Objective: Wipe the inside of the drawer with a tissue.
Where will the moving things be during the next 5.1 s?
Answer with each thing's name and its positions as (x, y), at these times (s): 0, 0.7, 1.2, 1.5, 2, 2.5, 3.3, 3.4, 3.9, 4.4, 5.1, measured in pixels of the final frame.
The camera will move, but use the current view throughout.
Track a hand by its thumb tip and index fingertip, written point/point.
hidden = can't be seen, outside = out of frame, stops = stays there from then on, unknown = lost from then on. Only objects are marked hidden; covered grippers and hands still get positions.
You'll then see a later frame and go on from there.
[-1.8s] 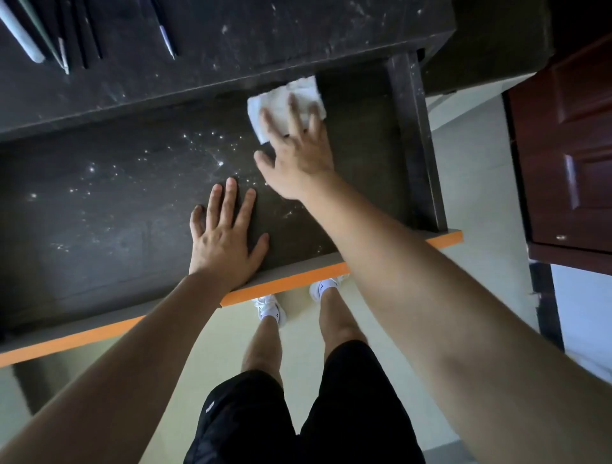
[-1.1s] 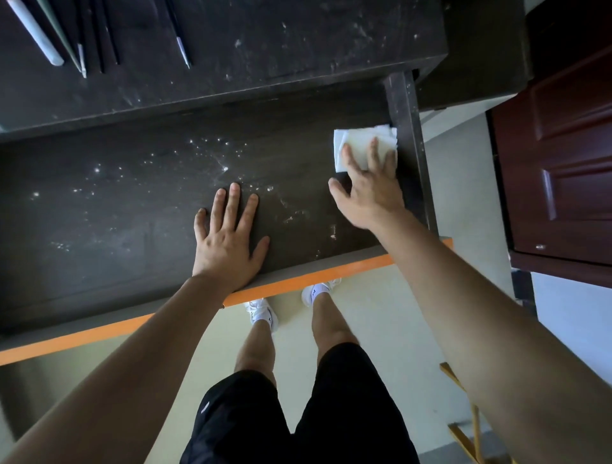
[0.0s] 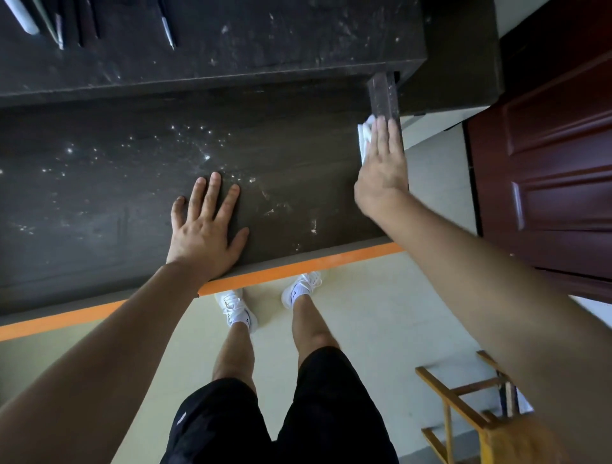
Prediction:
white tissue: (368, 140) (340, 170) (341, 165) (332, 167) (340, 202) (301, 150) (247, 217) (300, 222) (220, 230) (315, 197) (265, 150)
left hand: (245, 229)/(230, 187) (245, 230)/(231, 186) (245, 231)/(231, 187) (246, 227)/(232, 182) (245, 229)/(230, 185) (238, 226)/(209, 208) (209, 241)/(170, 256) (208, 241)/(171, 256) (204, 243)/(166, 260) (182, 266)/(133, 295) (179, 262)/(132, 284)
right hand: (376, 190)/(378, 151) (331, 212)/(338, 170) (316, 216)/(328, 162) (312, 237)/(318, 166) (355, 220)/(331, 217) (311, 159)/(294, 163) (278, 243)/(249, 247) (334, 234)/(306, 240) (255, 250)/(215, 246) (342, 216)/(309, 212) (287, 183)/(256, 164)

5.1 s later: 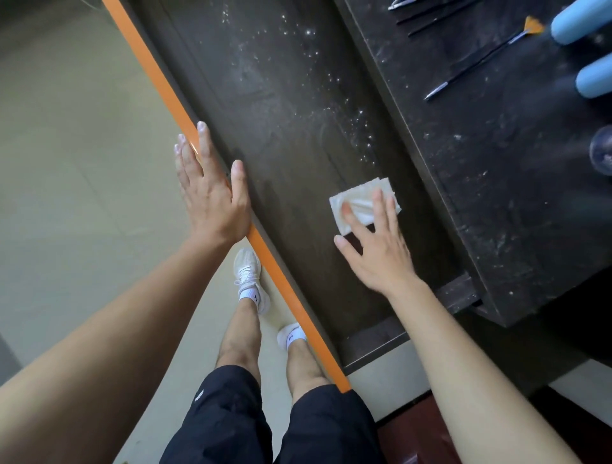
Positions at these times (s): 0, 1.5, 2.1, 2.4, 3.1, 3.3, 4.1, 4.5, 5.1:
white tissue: (364, 205) (305, 236) (327, 253) (332, 198) (316, 237) (275, 184) (269, 132) (203, 32) (295, 41)
left hand: (233, 162)/(198, 126) (222, 165)/(188, 133) (223, 166)/(190, 133) (229, 164)/(193, 131) (227, 153)/(183, 110) (176, 74)/(133, 33) (162, 58)/(132, 14) (164, 60)/(133, 15) (245, 85)/(210, 8)
right hand: (341, 236)/(348, 201) (296, 269)/(288, 238) (320, 285)/(310, 254) (317, 222)/(316, 192) (302, 267)/(298, 237) (262, 214)/(258, 181) (256, 162)/(254, 131) (182, 64)/(185, 37) (280, 65)/(283, 39)

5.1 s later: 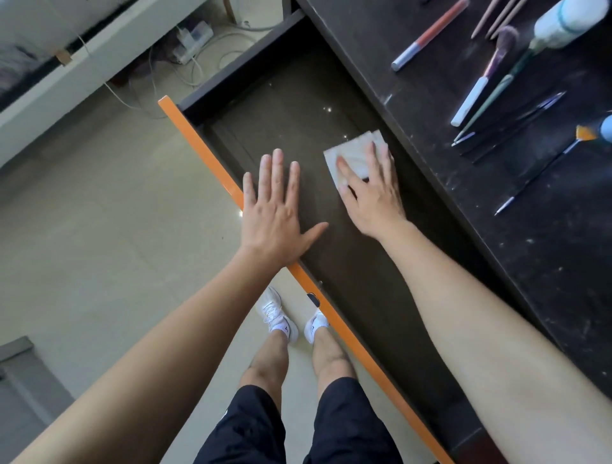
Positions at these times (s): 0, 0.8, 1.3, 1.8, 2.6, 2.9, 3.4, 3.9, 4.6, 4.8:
white tissue: (356, 161) (334, 140) (376, 218) (325, 147) (279, 116) (306, 76) (358, 139) (354, 180) (234, 134) (283, 127)
left hand: (328, 219)/(291, 161) (316, 238)/(283, 176) (319, 238)/(284, 175) (307, 220)/(292, 175) (227, 109)/(214, 72) (229, 109)/(214, 71) (230, 109)/(216, 71) (230, 110)/(216, 70) (209, 157)/(163, 107) (209, 156)/(165, 107)
right hand: (345, 183)/(343, 157) (322, 167)/(318, 142) (370, 244)/(363, 219) (313, 168)/(309, 146) (272, 142)/(270, 116) (292, 99)/(303, 73) (334, 153)/(347, 139) (333, 201)/(342, 186) (230, 162)/(224, 139) (272, 152)/(273, 127)

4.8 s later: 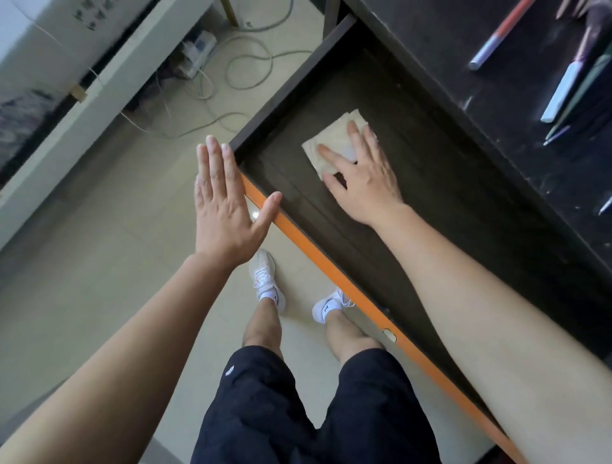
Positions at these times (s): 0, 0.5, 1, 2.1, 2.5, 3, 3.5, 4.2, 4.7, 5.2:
white tissue: (338, 144) (323, 113) (264, 155) (374, 236) (520, 325) (447, 266) (557, 272) (487, 337) (475, 268) (385, 178)
left hand: (274, 191)/(222, 147) (273, 191)/(222, 146) (262, 197)/(220, 148) (333, 211)/(325, 160) (379, 225)/(377, 176) (403, 225)/(415, 196) (403, 222)/(416, 195) (377, 234)/(399, 203) (357, 215)/(372, 180) (332, 165)/(338, 146)
right hand: (329, 173)/(325, 144) (305, 137)/(301, 106) (265, 183)/(241, 155) (363, 261)/(360, 248) (499, 336)/(501, 320) (432, 285)/(426, 266) (536, 263)/(551, 254) (469, 331)/(478, 325) (452, 271)/(463, 258) (366, 187)/(373, 170)

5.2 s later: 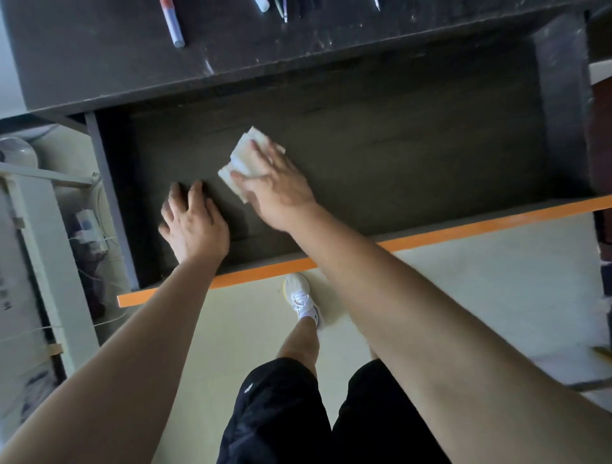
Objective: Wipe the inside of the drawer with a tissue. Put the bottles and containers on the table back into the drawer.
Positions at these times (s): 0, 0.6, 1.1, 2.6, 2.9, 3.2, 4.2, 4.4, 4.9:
white tissue: (249, 164) (446, 116) (505, 135) outside outside (608, 3) outside stops
left hand: (208, 202)/(199, 184) (298, 188)/(280, 156) (394, 197)/(377, 149) outside outside outside outside unknown
right hand: (245, 185)/(238, 168) (425, 137)/(431, 114) (499, 153)/(506, 129) outside outside outside outside unknown

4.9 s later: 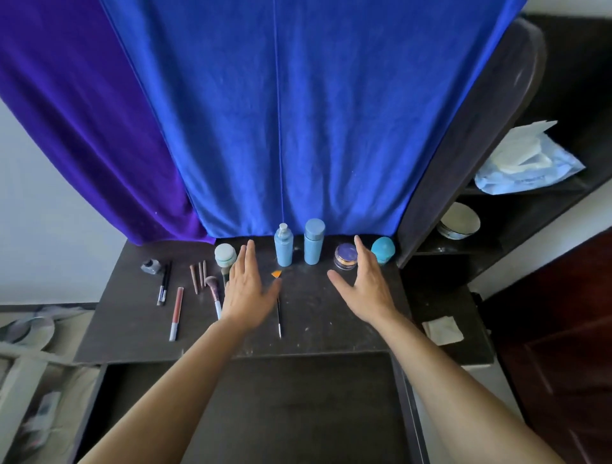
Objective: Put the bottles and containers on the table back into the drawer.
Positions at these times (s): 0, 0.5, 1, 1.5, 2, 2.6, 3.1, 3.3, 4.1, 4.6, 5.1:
light blue pump bottle: (284, 246) (283, 244) (282, 273) (305, 363) (329, 439) (345, 445) (373, 444) stops
light blue capped bottle: (314, 242) (314, 238) (327, 272) (382, 361) (383, 424) (388, 441) (399, 442) stops
purple-lidded cream jar: (346, 255) (346, 255) (346, 255) (346, 255) (346, 255) (346, 255) (346, 255) (346, 255) (346, 255) (346, 255) (345, 273)
teal round jar: (382, 250) (382, 250) (382, 250) (382, 250) (382, 250) (382, 250) (382, 250) (382, 250) (382, 250) (378, 251) (380, 276)
left hand: (281, 275)/(248, 240) (294, 256)/(269, 233) (288, 279)/(277, 264) (311, 367)/(296, 352) (335, 428)/(321, 424) (351, 433)/(339, 437) (376, 453)/(374, 449) (372, 447)/(375, 448) (304, 325)/(283, 294) (349, 271)/(338, 243) (354, 285)/(348, 268)
right hand: (330, 272)/(359, 236) (305, 246)/(326, 227) (319, 277)/(336, 260) (374, 365)/(394, 348) (377, 418)/(393, 399) (391, 435)/(397, 410) (423, 452)/(422, 439) (418, 453)/(419, 442) (373, 328)/(385, 301) (374, 260)/(384, 233) (377, 285)/(379, 261)

